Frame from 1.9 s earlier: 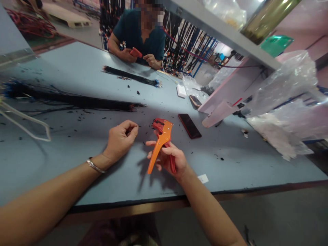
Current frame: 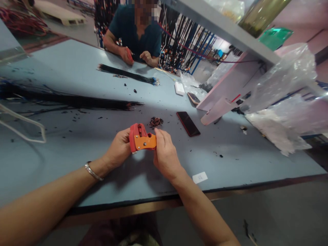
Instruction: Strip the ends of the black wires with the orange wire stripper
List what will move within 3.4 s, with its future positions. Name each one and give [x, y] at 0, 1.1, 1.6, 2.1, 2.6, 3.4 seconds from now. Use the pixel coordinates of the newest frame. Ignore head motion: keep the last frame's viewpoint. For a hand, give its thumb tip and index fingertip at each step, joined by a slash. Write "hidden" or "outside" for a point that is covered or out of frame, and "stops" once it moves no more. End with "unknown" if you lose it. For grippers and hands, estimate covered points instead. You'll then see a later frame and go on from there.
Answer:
orange wire stripper: [145, 141] [147, 137] [148, 135] [160, 131] [179, 128] [173, 131]
short black wire: hidden hidden hidden [145, 134] [138, 128] [137, 128]
left hand: [146, 141]/[145, 139] [149, 141]/[144, 142] [148, 136]/[144, 141] [146, 135]/[142, 140] [139, 130]/[137, 133] [138, 130]/[137, 132]
right hand: [159, 147]/[153, 127] [155, 140]/[155, 140] [154, 137]/[158, 136] [160, 136]/[162, 131] [165, 133]/[166, 130] [166, 141]/[166, 135]

